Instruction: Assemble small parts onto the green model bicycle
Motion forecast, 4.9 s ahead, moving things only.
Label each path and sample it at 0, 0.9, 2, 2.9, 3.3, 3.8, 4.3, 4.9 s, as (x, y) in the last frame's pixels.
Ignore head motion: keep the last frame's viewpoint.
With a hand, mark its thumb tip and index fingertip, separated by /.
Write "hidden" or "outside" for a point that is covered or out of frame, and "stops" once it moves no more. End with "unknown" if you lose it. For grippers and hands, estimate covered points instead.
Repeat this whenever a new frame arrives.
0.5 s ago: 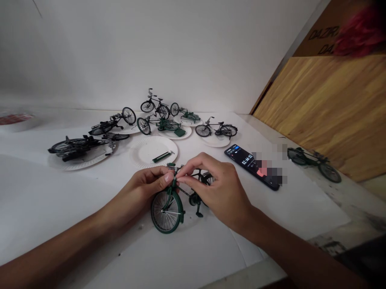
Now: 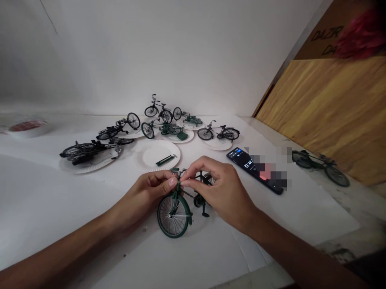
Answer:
green model bicycle: (188, 200) (184, 197) (184, 191) (178, 203) stops
left hand: (179, 179)/(179, 187) (178, 174)/(180, 185) (176, 173)/(180, 175) (173, 186)/(175, 183) (173, 188)/(176, 189) (173, 187)/(179, 184) (172, 189)/(169, 175) (168, 174)/(166, 169)
right hand: (184, 181)/(186, 180) (183, 178)/(185, 176) (192, 170)/(192, 167) (183, 175)/(181, 176) (178, 185)/(178, 185) (178, 187)/(177, 187) (182, 181)/(184, 178) (187, 179)/(202, 178)

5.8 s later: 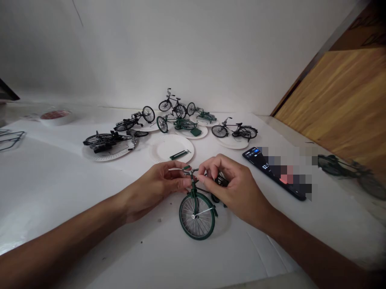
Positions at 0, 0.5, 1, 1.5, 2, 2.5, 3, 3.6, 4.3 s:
green model bicycle: (202, 201) (200, 200) (200, 202) (200, 204) (199, 206) (200, 198) (199, 198) (211, 215) (193, 186)
small screwdriver: hidden hidden hidden hidden hidden hidden hidden (219, 169) (227, 135)
left hand: (195, 181)/(194, 172) (195, 176)/(190, 164) (196, 175)/(191, 166) (197, 177)/(190, 167) (197, 178)/(187, 171) (195, 172)/(187, 170) (194, 172)/(188, 170) (202, 189)/(198, 174) (186, 164)/(181, 157)
right hand: (202, 176)/(217, 179) (207, 179)/(223, 186) (207, 181)/(224, 193) (207, 184)/(221, 203) (208, 186)/(219, 205) (206, 180)/(219, 199) (204, 183)/(219, 196) (200, 142)/(192, 144) (222, 142)/(217, 141)

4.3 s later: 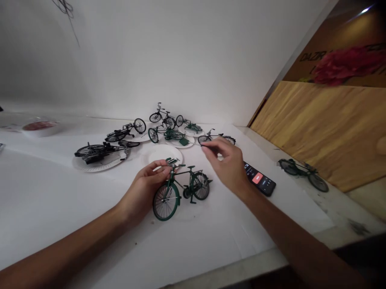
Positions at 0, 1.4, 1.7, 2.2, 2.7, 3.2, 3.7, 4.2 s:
small screwdriver: (206, 146) (199, 166) (200, 166) (201, 165) (201, 166) stops
right hand: (204, 151)/(200, 151) (196, 167)/(193, 167) (198, 165)/(194, 167) (199, 165)/(196, 167) (199, 166)/(197, 168) (199, 166)/(196, 168) (200, 165)/(197, 167) (201, 168)/(198, 170)

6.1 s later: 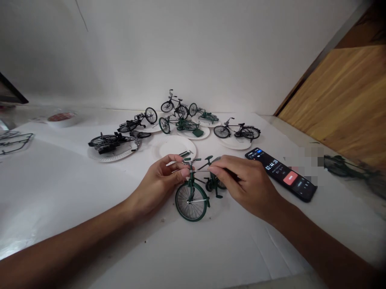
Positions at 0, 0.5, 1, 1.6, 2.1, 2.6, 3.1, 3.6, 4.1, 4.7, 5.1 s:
green model bicycle: (198, 187) (198, 187) (201, 174) (207, 176) (198, 187) (197, 182) (201, 179) (201, 182) (202, 182) (201, 180) (205, 184)
small screwdriver: (216, 170) (206, 179) (202, 174) (207, 181) (203, 175) (199, 179) (207, 182) (203, 177) (205, 183) (203, 176) (205, 180)
left hand: (191, 170)/(186, 160) (195, 174)/(186, 167) (190, 169)/(185, 162) (194, 176)/(189, 167) (197, 171)/(185, 163) (195, 172)/(187, 164) (198, 180)/(190, 173) (199, 174)/(188, 167) (198, 181)/(192, 176) (196, 175)/(189, 167) (199, 181)/(191, 173)
right hand: (212, 169)/(213, 176) (214, 185)/(220, 196) (208, 178)/(206, 182) (212, 178)/(214, 200) (213, 183)/(208, 184) (208, 181)/(203, 184) (210, 181)/(211, 198) (214, 185)/(211, 191) (209, 184)/(213, 203) (208, 180)/(209, 183) (209, 183)/(210, 187)

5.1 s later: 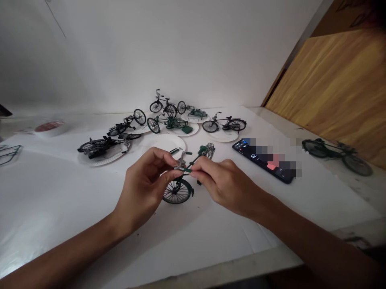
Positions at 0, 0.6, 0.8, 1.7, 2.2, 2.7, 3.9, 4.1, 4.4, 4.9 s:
green model bicycle: (188, 174) (182, 174) (185, 175) (182, 160) (175, 157) (178, 154) (187, 172) stops
small screwdriver: (189, 172) (187, 168) (195, 169) (216, 139) (213, 161) hidden hidden hidden hidden hidden
left hand: (182, 172)/(174, 166) (181, 168)/(172, 160) (184, 167)/(174, 157) (168, 157)/(163, 149) (163, 152)/(159, 141) (162, 147)/(156, 141) (184, 169)/(179, 164) (183, 170)/(179, 164) (184, 171)/(179, 166) (183, 174)/(178, 164)
right hand: (192, 173)/(195, 177) (190, 169)/(194, 176) (196, 171)/(195, 171) (217, 141)/(219, 146) (208, 155)/(201, 146) (197, 163)/(195, 153) (198, 173)/(194, 171) (187, 185)/(181, 183) (185, 186)/(178, 183) (182, 188)/(171, 185)

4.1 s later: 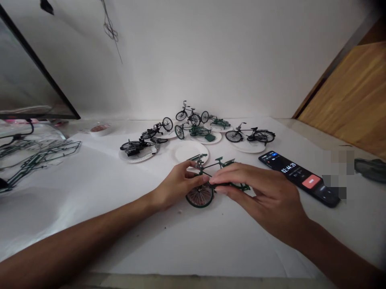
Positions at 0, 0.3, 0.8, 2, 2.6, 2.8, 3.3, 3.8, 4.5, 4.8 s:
right hand: (217, 187)/(214, 184) (214, 188)/(209, 184) (211, 190)/(202, 185) (212, 186)/(200, 182) (210, 186)/(203, 177) (209, 186)/(201, 180) (256, 160)/(247, 152) (254, 163)/(249, 155) (253, 163)/(246, 157) (250, 164)/(244, 160)

